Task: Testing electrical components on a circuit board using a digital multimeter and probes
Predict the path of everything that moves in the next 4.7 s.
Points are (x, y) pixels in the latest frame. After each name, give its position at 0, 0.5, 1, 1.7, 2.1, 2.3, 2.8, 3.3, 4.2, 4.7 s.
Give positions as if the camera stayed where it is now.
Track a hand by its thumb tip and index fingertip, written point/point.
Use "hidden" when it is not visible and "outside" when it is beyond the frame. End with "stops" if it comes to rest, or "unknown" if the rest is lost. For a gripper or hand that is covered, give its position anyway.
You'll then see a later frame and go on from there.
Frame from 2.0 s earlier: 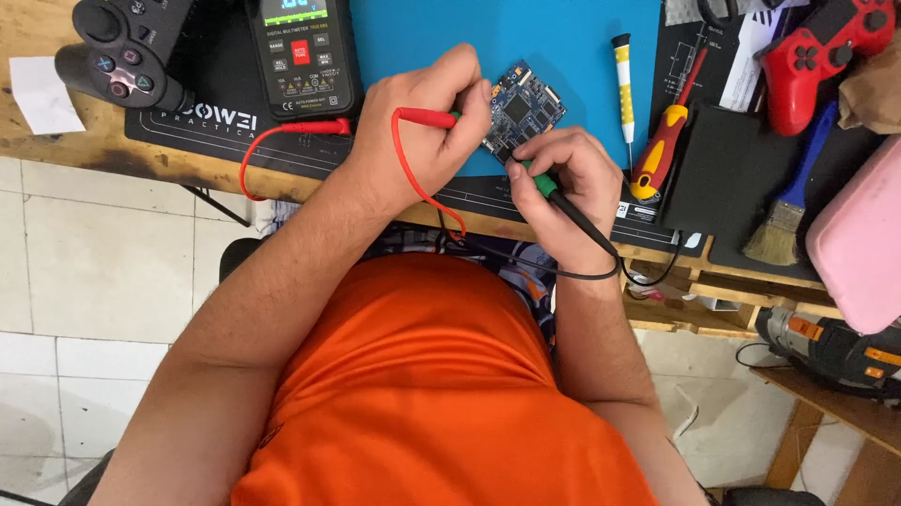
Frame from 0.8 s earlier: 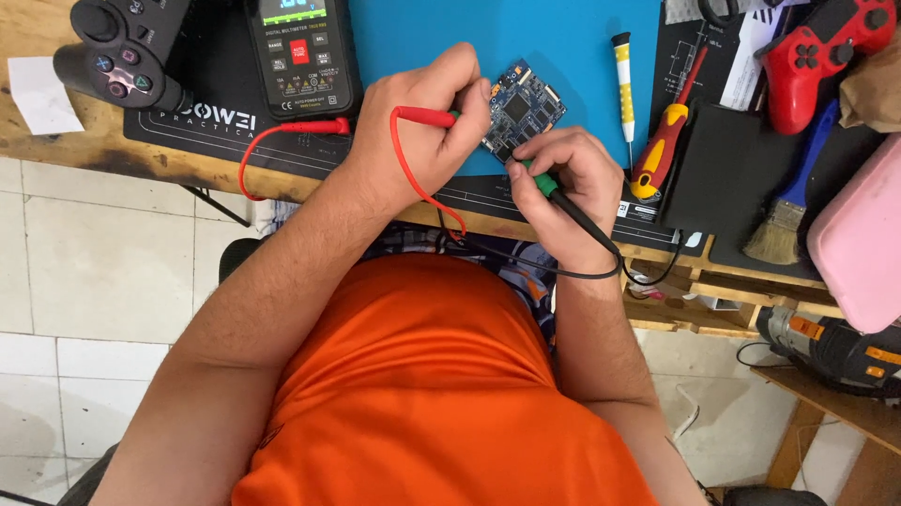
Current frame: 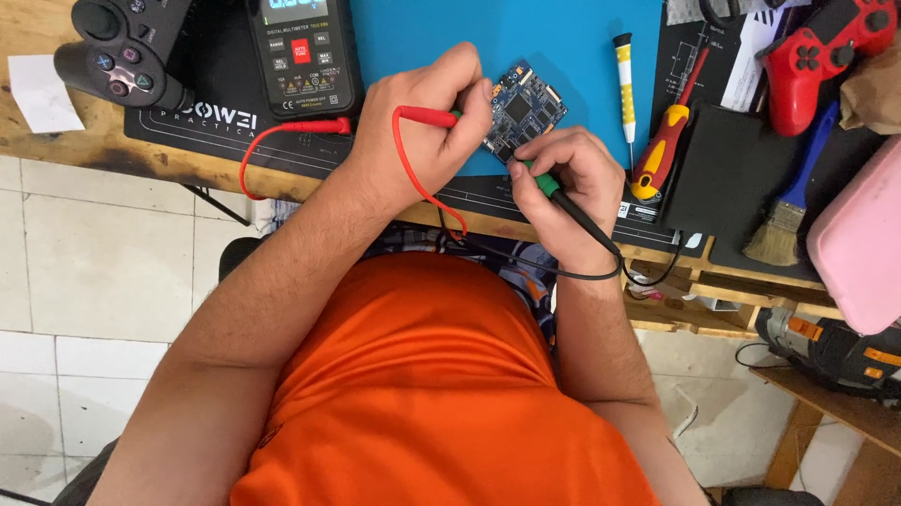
black multimeter probe with green grip: (562, 201) (562, 201) (586, 180) (588, 179) (583, 176) stops
right hand: (512, 160)/(534, 175) (514, 161)/(534, 176) (556, 142)/(577, 148) (559, 133)/(579, 147) (551, 133)/(574, 146) stops

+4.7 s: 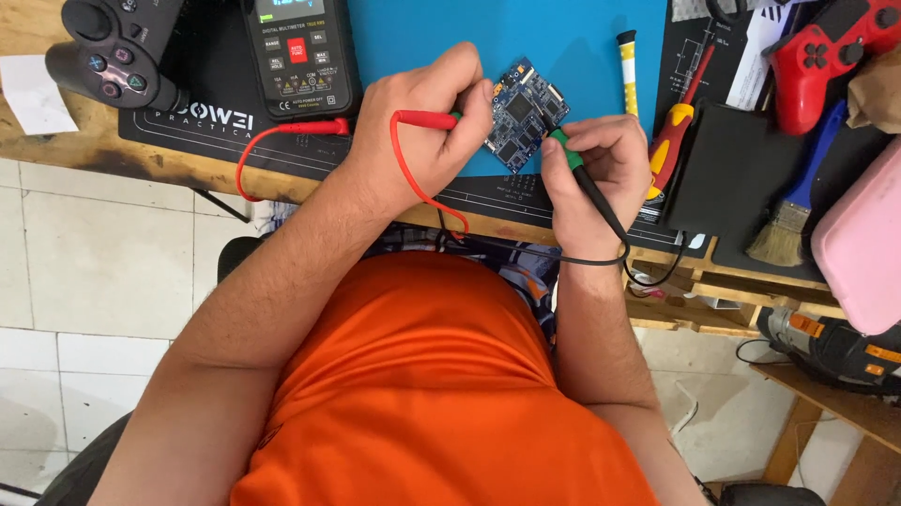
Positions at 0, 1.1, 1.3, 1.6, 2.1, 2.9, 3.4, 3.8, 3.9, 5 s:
black multimeter probe with green grip: (581, 177) (579, 177) (579, 177) (582, 180) (593, 193) stops
right hand: (550, 134)/(573, 147) (551, 135)/(570, 149) (550, 136)/(570, 151) (554, 136)/(574, 151) (562, 145)/(582, 167) stops

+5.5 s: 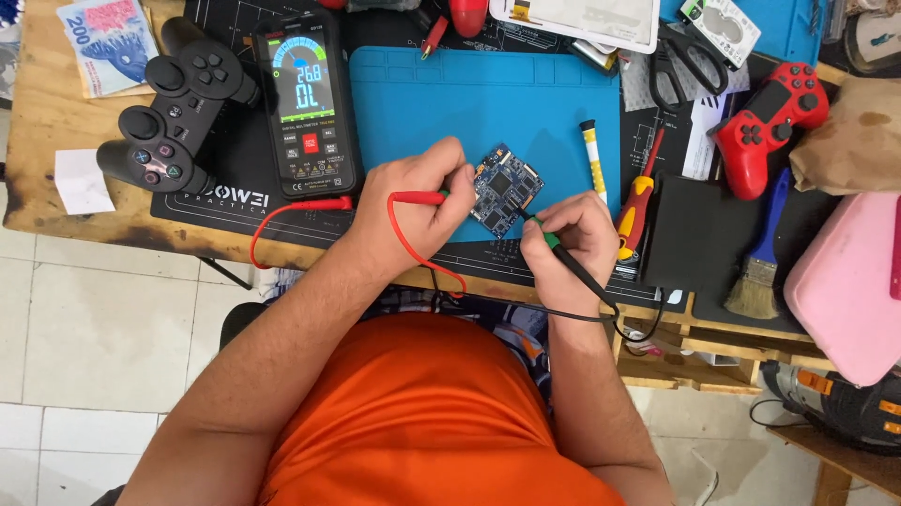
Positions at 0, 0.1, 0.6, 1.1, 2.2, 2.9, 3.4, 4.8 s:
black multimeter probe with green grip: (565, 256) (565, 255) (565, 256) (580, 263) (589, 268) (587, 268) (588, 267) (582, 271)
right hand: (530, 217)/(549, 234) (531, 218)/(549, 235) (531, 217)/(548, 234) (546, 220)/(563, 243) (545, 230)/(567, 253) (544, 231)/(566, 253) (543, 231)/(565, 254) (545, 233)/(558, 252)

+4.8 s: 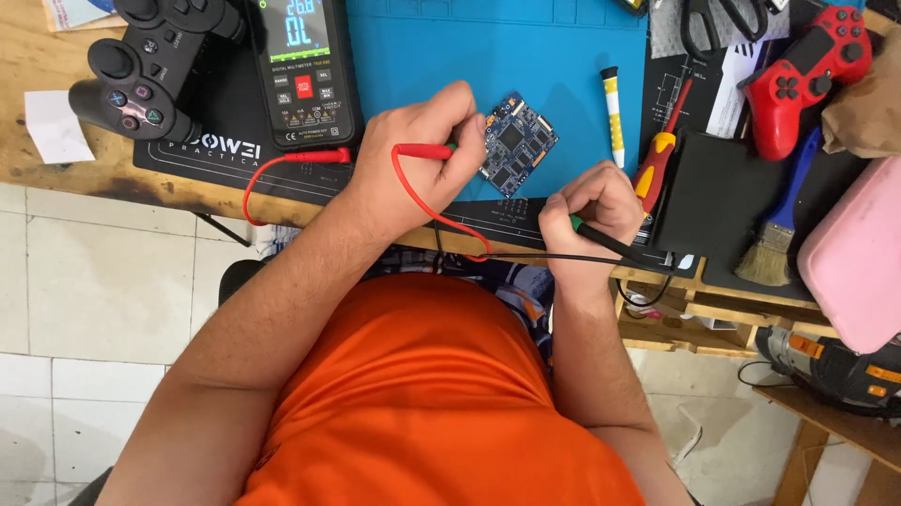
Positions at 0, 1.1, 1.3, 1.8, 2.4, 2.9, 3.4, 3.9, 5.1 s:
right hand: (557, 194)/(571, 214) (573, 183)/(581, 216) (574, 180)/(585, 209) (569, 181)/(580, 207) (564, 180)/(577, 206) stops

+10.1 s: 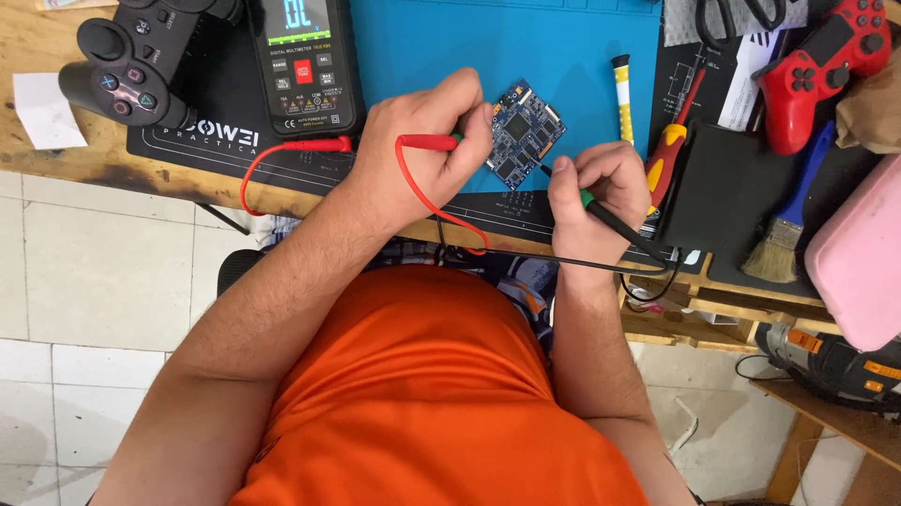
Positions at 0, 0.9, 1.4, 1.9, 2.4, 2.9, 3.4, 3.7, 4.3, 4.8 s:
right hand: (565, 154)/(580, 185) (564, 155)/(579, 183) (563, 154)/(578, 185) (564, 153)/(577, 186) (563, 153)/(578, 186) (593, 152)/(601, 184) (590, 161)/(604, 185) (584, 159)/(600, 182) stops

